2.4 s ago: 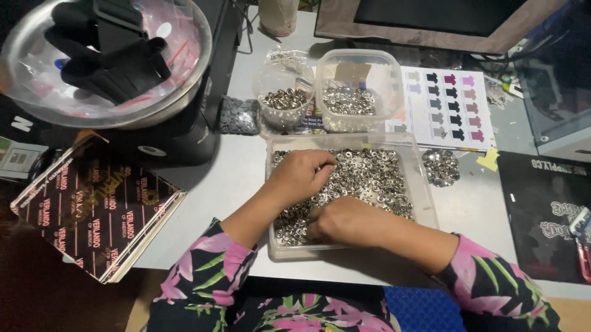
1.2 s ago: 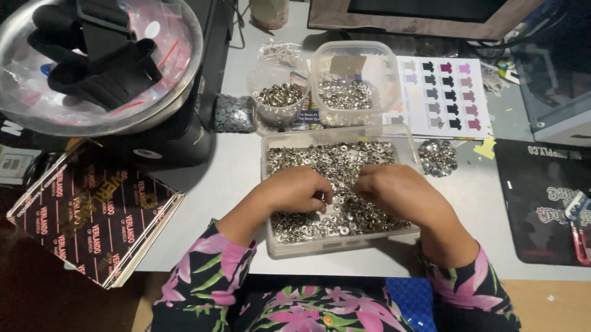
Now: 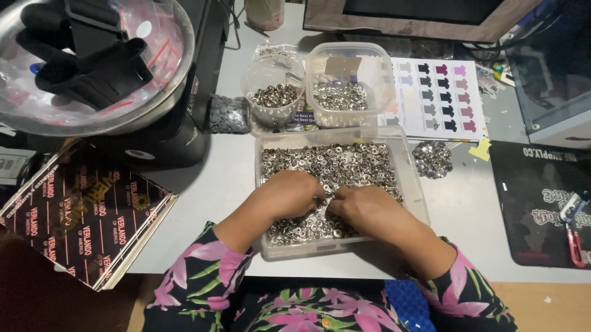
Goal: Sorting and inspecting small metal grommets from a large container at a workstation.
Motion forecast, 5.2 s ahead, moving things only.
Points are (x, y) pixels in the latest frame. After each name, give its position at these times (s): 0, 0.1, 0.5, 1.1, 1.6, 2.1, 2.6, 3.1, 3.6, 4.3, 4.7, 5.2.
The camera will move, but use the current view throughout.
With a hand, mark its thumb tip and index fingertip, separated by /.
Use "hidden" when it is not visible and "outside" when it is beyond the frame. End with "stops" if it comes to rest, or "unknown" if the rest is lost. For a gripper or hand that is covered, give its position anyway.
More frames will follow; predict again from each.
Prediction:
left hand: (311, 206)/(320, 201) (310, 208)/(321, 204) (307, 212)/(313, 211) (327, 202)/(322, 203) (324, 196)/(313, 206) (327, 191)/(333, 191) (329, 196)/(337, 192) (328, 199)/(333, 196) (328, 201)/(332, 199) (331, 203)/(335, 199) (321, 213)/(325, 211) (315, 217)/(315, 216)
right hand: (343, 210)/(341, 215) (343, 207)/(340, 213) (347, 201)/(343, 205) (342, 204)/(334, 194) (340, 202)/(328, 191) (339, 193)/(330, 188) (336, 195)/(329, 191) (333, 203)/(326, 196) (334, 203)/(325, 194) (332, 200)/(329, 194) (346, 180)/(346, 181) (342, 186)/(344, 185)

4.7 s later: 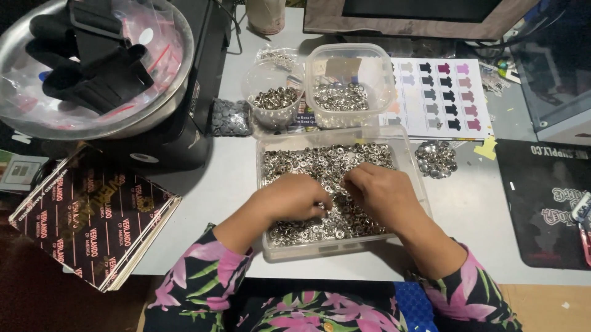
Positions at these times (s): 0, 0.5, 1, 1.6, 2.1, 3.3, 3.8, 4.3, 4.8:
small silver metal grommet: hidden hidden hidden hidden hidden hidden (348, 180) (362, 162) (358, 171)
left hand: (325, 214)/(329, 212) (318, 218)/(319, 217) (328, 184)/(334, 172) (331, 197)/(338, 190) (332, 204)/(328, 208) (333, 218)/(326, 211) (340, 189)/(342, 184) (352, 163)/(361, 156) (353, 177)/(361, 169)
right hand: (349, 180)/(349, 182) (345, 186)/(347, 186) (339, 188)/(333, 188) (343, 184)/(342, 182) (346, 184)/(348, 181) (346, 184)/(349, 182) (353, 181)/(352, 178) (369, 168)/(367, 157) (365, 176)/(361, 167)

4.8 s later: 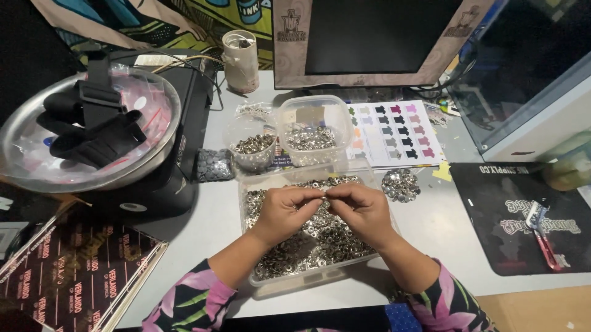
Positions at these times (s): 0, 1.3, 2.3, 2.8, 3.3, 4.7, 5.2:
right hand: (332, 200)/(327, 192) (330, 203)/(329, 211) (322, 206)/(318, 203) (325, 205)/(318, 204) (319, 201)/(313, 198) (318, 205)/(316, 192) (318, 208)/(314, 199)

